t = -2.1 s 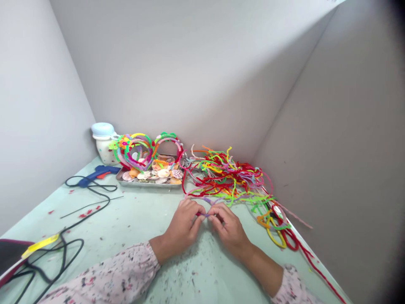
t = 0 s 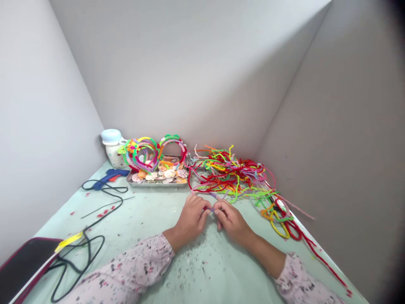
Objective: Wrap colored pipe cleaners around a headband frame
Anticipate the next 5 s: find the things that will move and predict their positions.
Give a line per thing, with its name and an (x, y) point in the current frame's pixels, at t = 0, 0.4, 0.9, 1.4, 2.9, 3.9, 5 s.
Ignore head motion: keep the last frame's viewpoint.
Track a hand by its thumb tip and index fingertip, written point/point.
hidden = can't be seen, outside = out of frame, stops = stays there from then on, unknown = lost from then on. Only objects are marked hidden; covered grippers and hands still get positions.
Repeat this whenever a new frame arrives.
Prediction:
purple pipe cleaner: (213, 207) (213, 208) (212, 208) (214, 206) (217, 202) (218, 197) (228, 210)
left hand: (210, 210)/(211, 211) (210, 209)/(211, 211) (210, 209)/(211, 211) (209, 209)/(211, 211) (205, 203)/(206, 205) (205, 205)/(208, 207) (206, 206)/(209, 209)
right hand: (217, 210)/(215, 215) (217, 210)/(214, 213) (217, 209)/(214, 213) (216, 208)/(215, 214) (226, 204)/(222, 198) (222, 202)/(218, 196) (215, 213)/(213, 210)

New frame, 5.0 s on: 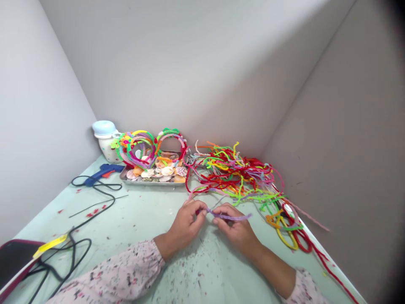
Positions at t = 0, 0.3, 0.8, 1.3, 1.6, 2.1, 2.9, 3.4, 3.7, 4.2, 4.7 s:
purple pipe cleaner: (230, 217) (231, 218) (233, 220) (229, 213) (225, 211) (227, 214) (229, 223) (225, 211) (232, 224) (238, 232) (235, 229)
left hand: (205, 211)/(208, 214) (207, 212)/(209, 215) (208, 212)/(210, 214) (203, 207)/(206, 207) (199, 203)/(202, 205) (200, 204)/(203, 207) (202, 207)/(206, 210) (203, 208)/(207, 210) (205, 209)/(208, 211) (209, 219)/(213, 220) (208, 217)/(211, 220)
right hand: (214, 219)/(213, 215) (215, 217)/(213, 219) (216, 219)/(215, 223) (223, 215)/(222, 211) (236, 213)/(228, 209) (240, 218)/(230, 215) (240, 232)/(237, 227) (225, 217)/(222, 206) (224, 224)/(219, 220) (220, 217)/(212, 211) (221, 214)/(214, 211)

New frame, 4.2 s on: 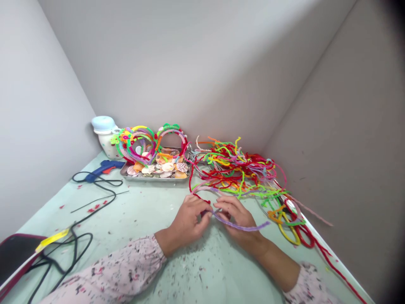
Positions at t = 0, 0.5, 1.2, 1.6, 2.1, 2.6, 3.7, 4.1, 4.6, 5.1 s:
purple pipe cleaner: (239, 227) (237, 225) (234, 231) (234, 230) (237, 228) (236, 223) (222, 194) (222, 193) (213, 192) (212, 192)
left hand: (210, 214)/(214, 216) (209, 212)/(212, 215) (208, 212)/(210, 220) (207, 217)/(209, 217) (209, 212)/(210, 209) (210, 212)/(210, 210) (209, 213)/(209, 213) stops

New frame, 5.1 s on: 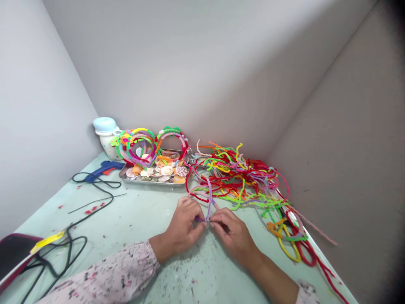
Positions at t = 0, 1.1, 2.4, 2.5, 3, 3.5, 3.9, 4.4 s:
left hand: (205, 222)/(203, 223) (204, 218)/(200, 221) (205, 220)/(202, 216) (205, 220)/(204, 218) (207, 220)/(209, 218) stops

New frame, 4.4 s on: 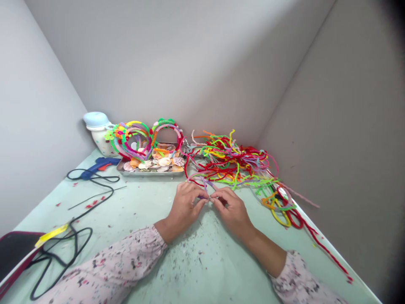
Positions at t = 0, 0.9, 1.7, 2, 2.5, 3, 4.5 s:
purple pipe cleaner: (206, 187) (204, 188) (205, 189) (206, 189) (207, 192) (208, 193) (215, 190)

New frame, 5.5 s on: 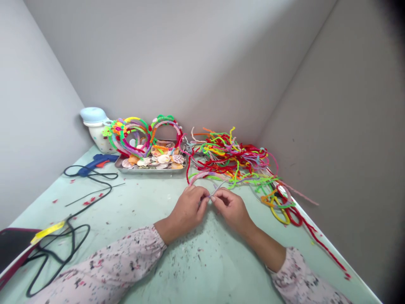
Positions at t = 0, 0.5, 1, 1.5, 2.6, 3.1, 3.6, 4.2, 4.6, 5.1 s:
purple pipe cleaner: (211, 198) (216, 191) (231, 195) (235, 213) (226, 217) (229, 200) (230, 203) (225, 188) stops
left hand: (207, 200)/(211, 200) (200, 192)/(204, 190) (203, 192)/(206, 193) (207, 197)/(211, 197) (205, 197)/(208, 198) (205, 198)/(209, 199) (205, 197)/(209, 199) (205, 199)/(209, 199) (207, 201)/(207, 199) (206, 201)/(205, 201)
right hand: (213, 197)/(213, 202) (209, 203)/(205, 204) (214, 196)/(209, 192) (213, 198)/(209, 192) (211, 199)/(209, 196) (211, 200)/(209, 198) (210, 200)/(210, 197) (210, 198)/(210, 199) stops

